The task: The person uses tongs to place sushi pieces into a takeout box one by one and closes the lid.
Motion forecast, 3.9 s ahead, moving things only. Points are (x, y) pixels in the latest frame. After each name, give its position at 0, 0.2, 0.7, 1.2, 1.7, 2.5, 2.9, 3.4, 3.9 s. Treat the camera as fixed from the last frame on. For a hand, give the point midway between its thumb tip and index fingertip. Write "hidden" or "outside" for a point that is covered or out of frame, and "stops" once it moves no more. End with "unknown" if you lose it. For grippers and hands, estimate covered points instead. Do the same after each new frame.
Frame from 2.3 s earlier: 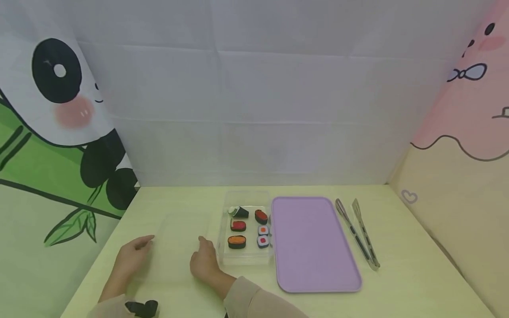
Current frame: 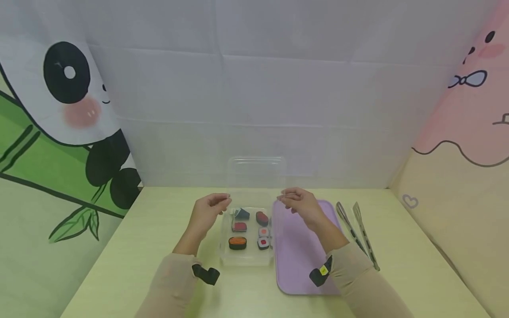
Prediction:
clear plastic takeout box lid: (255, 192) (256, 189) (255, 193) (256, 197) (252, 212) (247, 222) stops
left hand: (223, 197) (223, 195) (220, 196) (220, 198) (222, 205) (218, 215) (220, 222) (223, 227) (222, 222)
right hand: (274, 195) (275, 194) (276, 196) (277, 199) (268, 202) (262, 216) (259, 222) (257, 224) (256, 220)

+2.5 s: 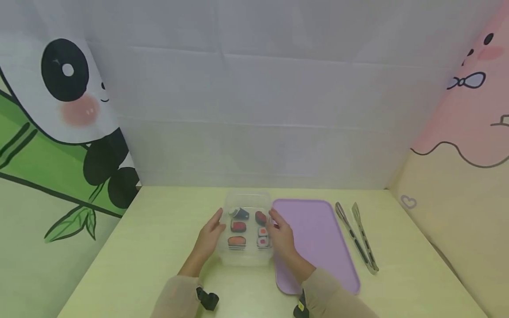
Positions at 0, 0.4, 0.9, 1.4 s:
left hand: (217, 215) (219, 222) (222, 227) (222, 222)

